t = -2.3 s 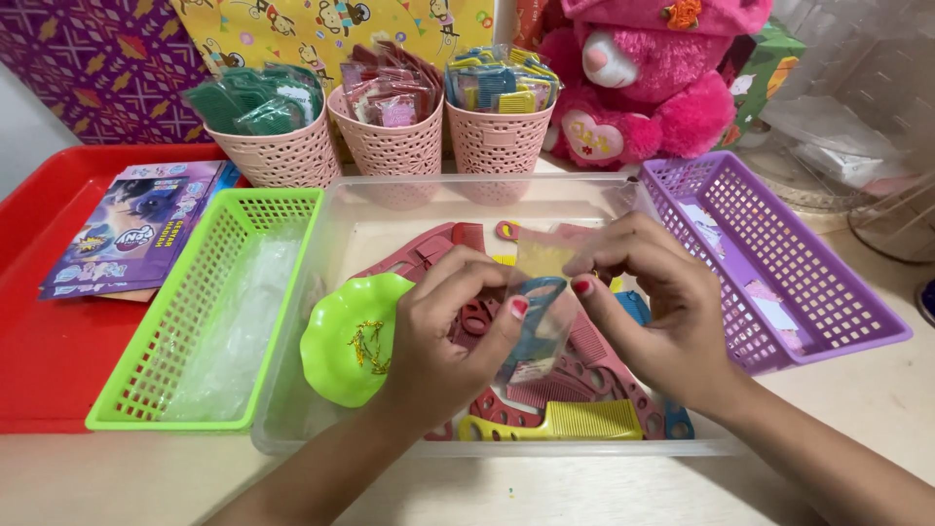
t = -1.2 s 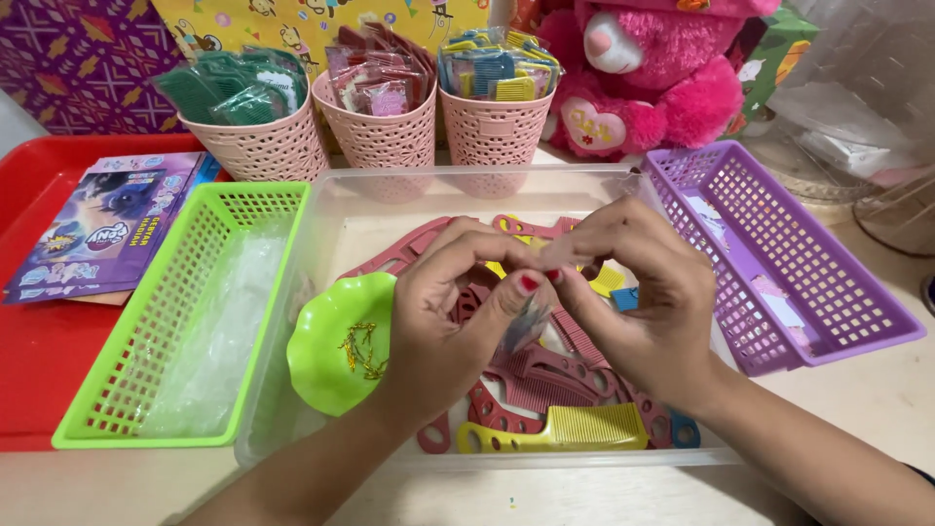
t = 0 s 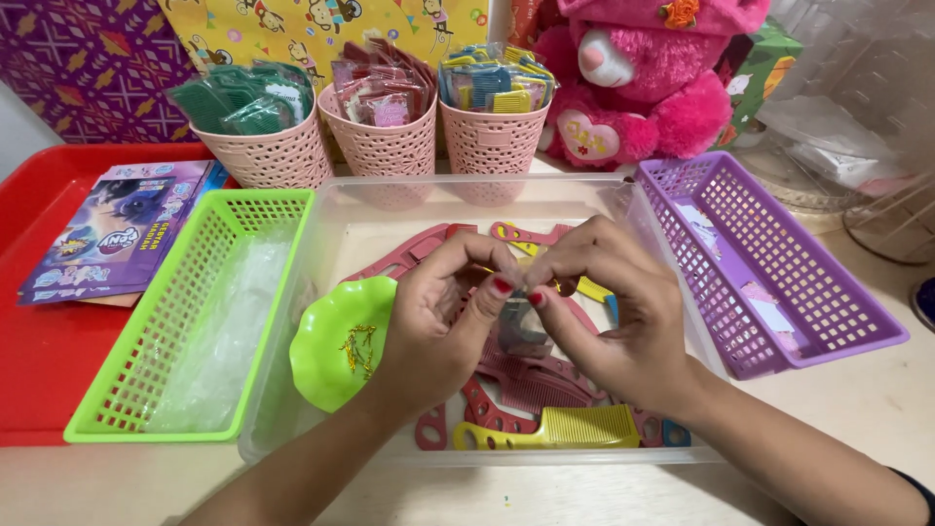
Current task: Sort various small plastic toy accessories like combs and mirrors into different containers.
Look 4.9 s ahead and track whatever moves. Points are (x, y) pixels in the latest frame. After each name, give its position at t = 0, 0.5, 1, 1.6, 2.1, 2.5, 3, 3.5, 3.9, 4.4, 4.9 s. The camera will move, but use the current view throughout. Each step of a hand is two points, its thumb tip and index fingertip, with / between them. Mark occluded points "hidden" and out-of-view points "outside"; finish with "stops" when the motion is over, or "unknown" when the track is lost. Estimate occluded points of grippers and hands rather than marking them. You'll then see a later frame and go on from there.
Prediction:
blue comb in clear plastic sleeve: (522, 321) (515, 331) (515, 334) (518, 322) (519, 330) (513, 339) (442, 305) (431, 324) (431, 320) (434, 319) (301, 386)
small gold safety pin: (560, 286) (568, 290) (571, 287) hidden hidden hidden (590, 277) hidden hidden hidden hidden
left hand: (507, 279)/(513, 275) (511, 286)/(515, 278) (512, 285)/(514, 279) (520, 288)/(527, 282) (523, 289)/(519, 260) (524, 296)/(519, 286) (441, 264)/(419, 268) (470, 318)/(469, 320) (444, 339)/(459, 344) (457, 342)/(466, 344) (476, 343)/(462, 344)
right hand: (534, 288)/(527, 280) (535, 287)/(528, 277) (533, 283)/(531, 272) (539, 282)/(535, 275) (550, 284)/(537, 268) (536, 289)/(561, 285) (592, 322)/(566, 302) (508, 339)/(498, 325) (489, 342)/(475, 325) (498, 341)/(493, 334) (503, 338)/(495, 339)

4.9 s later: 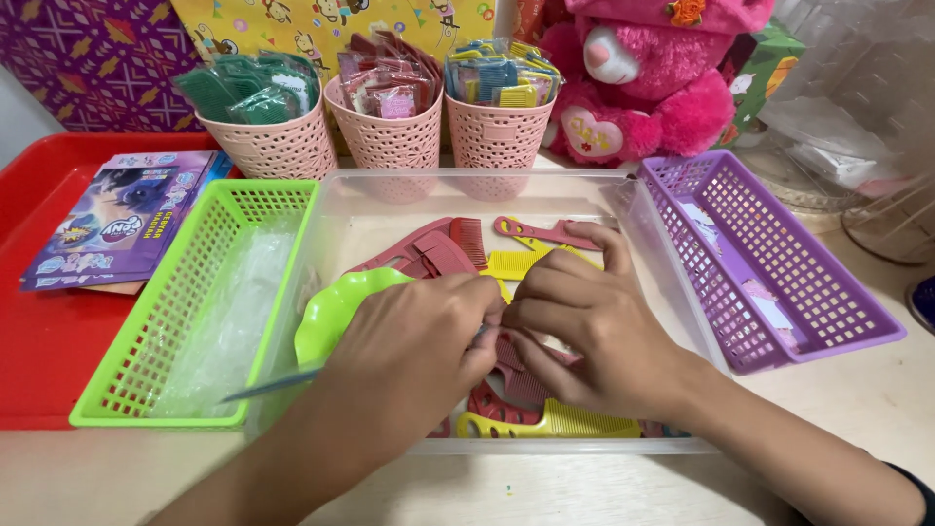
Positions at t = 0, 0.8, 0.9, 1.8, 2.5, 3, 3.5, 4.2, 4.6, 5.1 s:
blue comb in clear plastic sleeve: (314, 374) (417, 320) (421, 323) (355, 345) (478, 327) (493, 345) (498, 349) (505, 352) stops
left hand: (486, 335)/(473, 336) (454, 313)/(456, 312) (452, 332)/(467, 336) (475, 335)/(489, 317) (515, 270)/(518, 272) (506, 275)/(506, 269) (513, 278)/(513, 273) (523, 285)/(527, 273) (517, 282)/(529, 275) (528, 292)/(529, 301)
right hand: (515, 329)/(507, 330) (525, 373)/(517, 345) (511, 375)/(486, 365) (516, 320)/(513, 315) (614, 218)/(588, 221) (541, 281)/(531, 284) (533, 272)/(529, 266) (538, 279)/(550, 217) (534, 281)/(518, 256) (543, 301)/(507, 278)

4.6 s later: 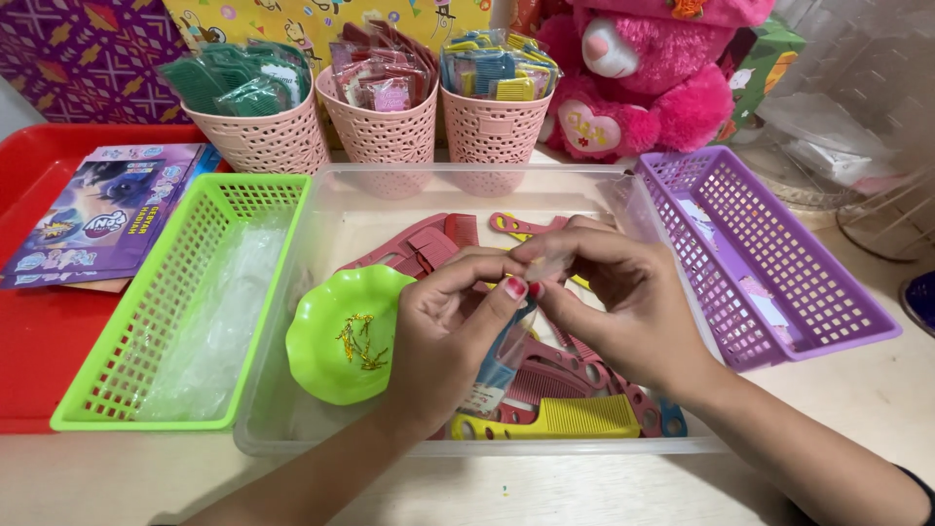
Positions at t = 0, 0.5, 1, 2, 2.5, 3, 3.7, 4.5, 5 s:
blue comb in clear plastic sleeve: (498, 358) (505, 357) (512, 358) (511, 333) (518, 351) (528, 342) (493, 322) stops
small gold safety pin: hidden hidden hidden hidden hidden hidden (547, 292) (526, 281) (527, 283)
left hand: (518, 284)/(530, 277) (529, 294)/(529, 303) (538, 299)/(543, 289) (572, 323)/(542, 290) (562, 323)/(546, 325) (512, 311)/(510, 306) (521, 294)/(531, 289) (512, 291)/(499, 298) (515, 293)/(481, 287)
right hand: (535, 282)/(519, 257) (546, 304)/(508, 280) (556, 302)/(529, 287) (555, 328)/(544, 310) (547, 343)/(543, 327) (547, 328)/(546, 326) (557, 295)/(551, 292) (540, 290)/(533, 281) (541, 286)/(532, 277)

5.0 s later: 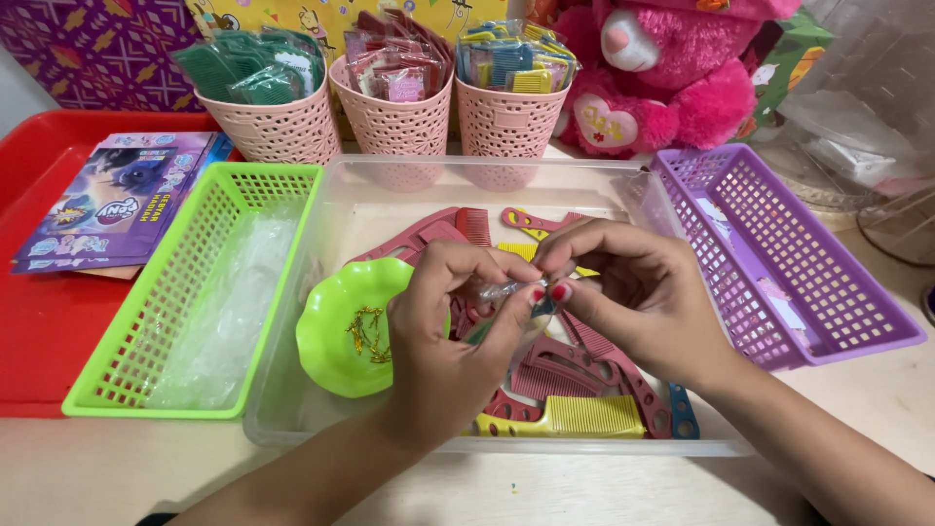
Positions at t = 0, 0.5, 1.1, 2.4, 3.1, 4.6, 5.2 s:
blue comb in clear plastic sleeve: (504, 314) (547, 336) (562, 341) (537, 321) (540, 323) (509, 313) (516, 323)
small gold safety pin: (544, 281) hidden hidden hidden hidden (564, 281) (571, 288)
left hand: (531, 290)/(498, 283) (535, 319)/(530, 344) (542, 336)/(550, 354) (515, 300)/(552, 289) (524, 295)/(556, 300) (537, 288)/(546, 284) (547, 296)/(561, 295)
right hand: (558, 284)/(548, 274) (561, 302)/(561, 305) (568, 310)/(568, 322) (567, 292)/(559, 282) (565, 289)/(557, 294) (578, 298)/(581, 291) (580, 298)/(582, 303)

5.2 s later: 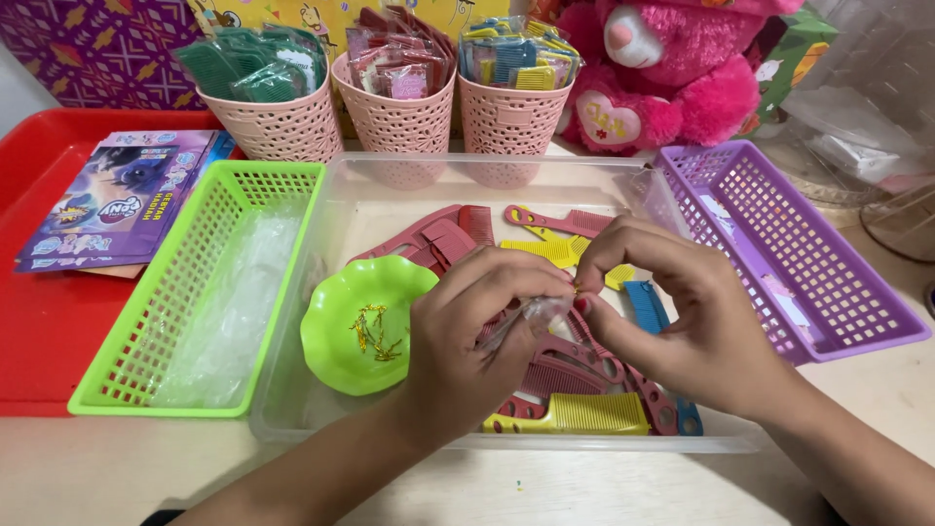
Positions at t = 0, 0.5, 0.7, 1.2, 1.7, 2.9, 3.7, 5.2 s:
blue comb in clear plastic sleeve: (519, 320) (524, 331) (528, 345) (547, 341) (514, 311) (670, 196) (603, 243) outside
small gold safety pin: (574, 285) (584, 321) (590, 335) (604, 373) (567, 289) hidden hidden hidden
left hand: (550, 293)/(564, 292) (567, 315)/(574, 309) (587, 343)/(589, 338) (593, 362)/(590, 346) (546, 296)/(547, 292) (568, 330)/(564, 257) (540, 318)/(561, 288) (476, 76)/(496, 43)
right hand: (583, 295)/(585, 300) (593, 326)/(597, 320) (615, 362)/(600, 350) (630, 377)/(617, 375) (595, 315)/(579, 288) (716, 162)/(716, 160) (626, 217)/(633, 235) outside

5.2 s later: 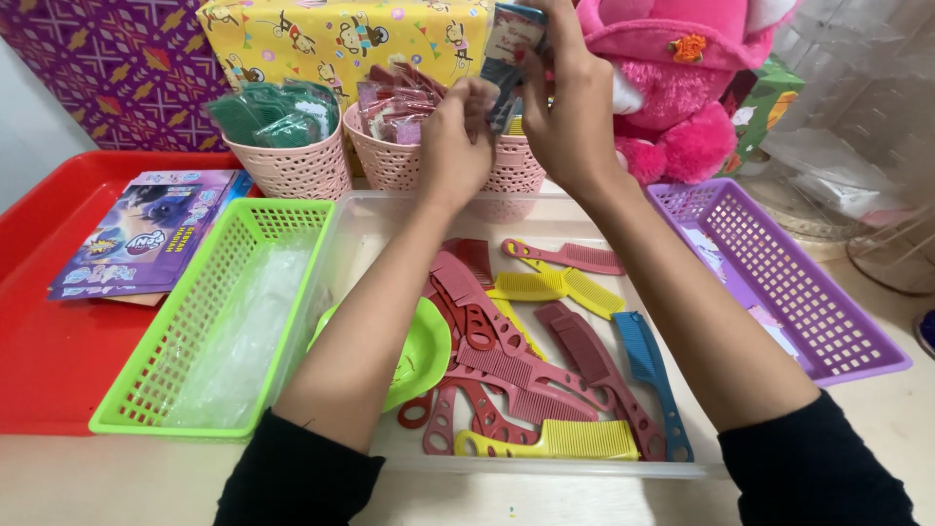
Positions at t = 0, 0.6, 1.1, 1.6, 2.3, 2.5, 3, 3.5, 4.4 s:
blue comb in clear plastic sleeve: (508, 61) (504, 93) (507, 110) (497, 94) hidden hidden hidden hidden hidden
left hand: (479, 125)/(497, 98) (492, 104)/(495, 19) (501, 118)/(495, 64) (494, 123)/(485, 87) (514, 124)/(489, 107) (522, 123)/(492, 91) (532, 365)/(542, 350) (510, 380)/(545, 339) (507, 337)/(540, 327)
right hand: (533, 53)/(523, 10) (500, 93)/(485, 48) (508, 120)/(488, 65) (488, 145)/(478, 86) (480, 155)/(477, 99) (476, 168)/(478, 90) (530, 386)/(536, 369) (561, 396)/(544, 357) (566, 429)/(571, 427)

